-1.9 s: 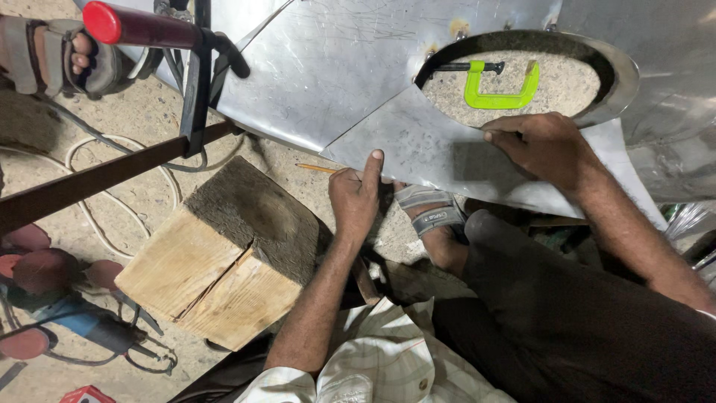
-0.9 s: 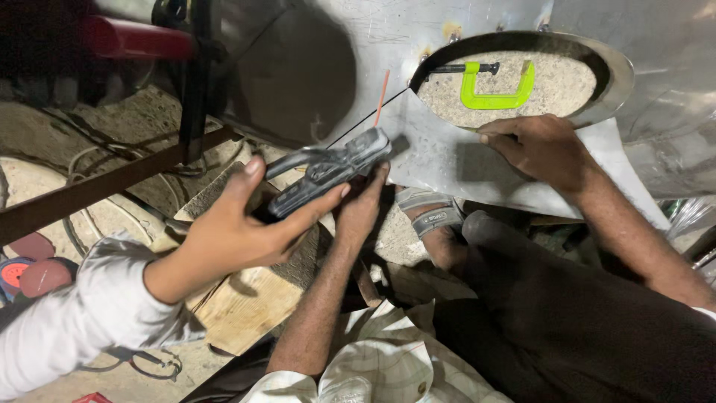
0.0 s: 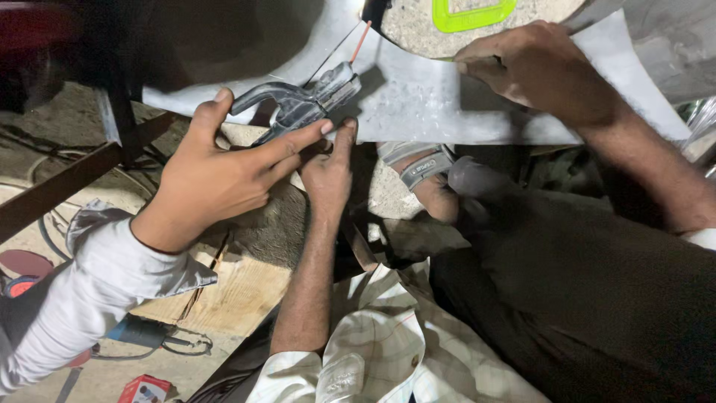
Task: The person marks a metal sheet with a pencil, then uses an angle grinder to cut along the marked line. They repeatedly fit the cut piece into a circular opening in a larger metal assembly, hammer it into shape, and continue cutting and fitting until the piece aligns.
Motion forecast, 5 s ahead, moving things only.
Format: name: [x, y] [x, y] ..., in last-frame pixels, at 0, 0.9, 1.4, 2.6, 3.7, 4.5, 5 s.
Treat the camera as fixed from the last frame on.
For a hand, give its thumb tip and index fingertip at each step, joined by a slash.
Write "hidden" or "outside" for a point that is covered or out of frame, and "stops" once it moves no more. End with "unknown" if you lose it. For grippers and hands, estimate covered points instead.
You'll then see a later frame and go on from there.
left hand: [351, 116]/[349, 125] [349, 110]/[350, 129] [349, 109]/[354, 138] [354, 116]/[347, 126] [347, 151]/[344, 137] [353, 123]/[352, 142] [356, 129]/[350, 130]
right hand: [448, 71]/[441, 60] [448, 69]/[447, 57] [454, 68]/[454, 59] [446, 70]/[445, 58] [450, 74]/[452, 60] [458, 75]/[459, 58] [455, 69]/[454, 54]

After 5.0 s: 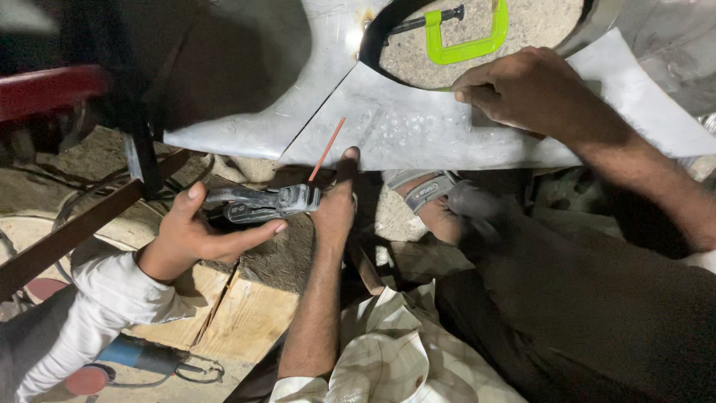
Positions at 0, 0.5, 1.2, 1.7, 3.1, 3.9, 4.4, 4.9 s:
curved cut metal sheet: [464, 132] [464, 132] [464, 134] [463, 134] [463, 137] [483, 206] outside [246, 312]
left hand: [359, 157]/[353, 158] [353, 154]/[349, 154] [360, 155]/[349, 152] [353, 151]/[345, 164] [346, 161]/[345, 167] [429, 282]/[421, 255] outside outside
right hand: [449, 99]/[448, 85] [451, 100]/[448, 85] [447, 100]/[444, 85] [443, 103]/[439, 87] [446, 105]/[442, 89] [438, 146]/[432, 127] outside [226, 290]/[221, 266]

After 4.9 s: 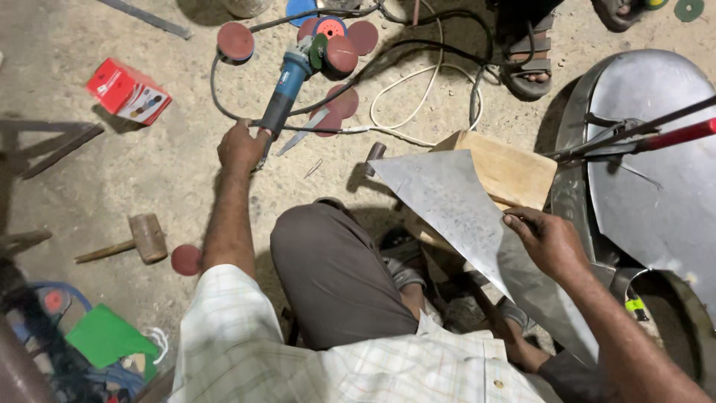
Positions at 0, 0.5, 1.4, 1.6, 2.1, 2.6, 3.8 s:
curved cut metal sheet: [487, 237] [491, 218] [543, 263] [543, 263] [530, 249] [634, 253] [510, 219]
blue angle grinder with green disc: [289, 85] [299, 89] [385, 181] [506, 267] [588, 293] [589, 299] [571, 307]
left hand: [278, 122]/[252, 107] [320, 116]/[287, 109] unknown
right hand: [506, 221]/[509, 213] [511, 224]/[515, 207] [426, 287]/[412, 207] [519, 323]/[509, 286] [624, 333]/[579, 303] [621, 315]/[601, 290] [642, 324]/[574, 294]

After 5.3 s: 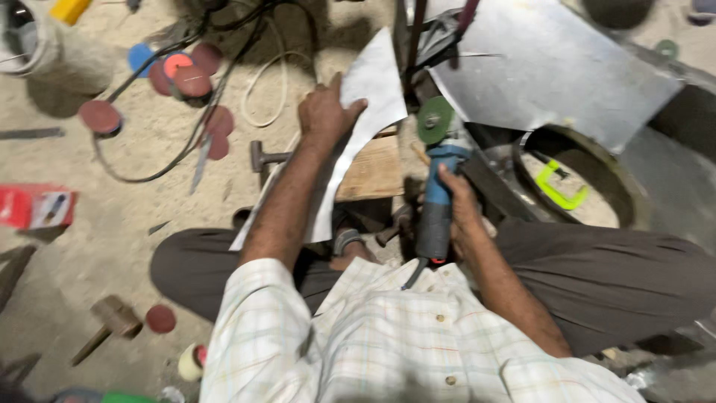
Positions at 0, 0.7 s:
left hand: [374, 101]/[341, 63] [179, 250]/[203, 240]

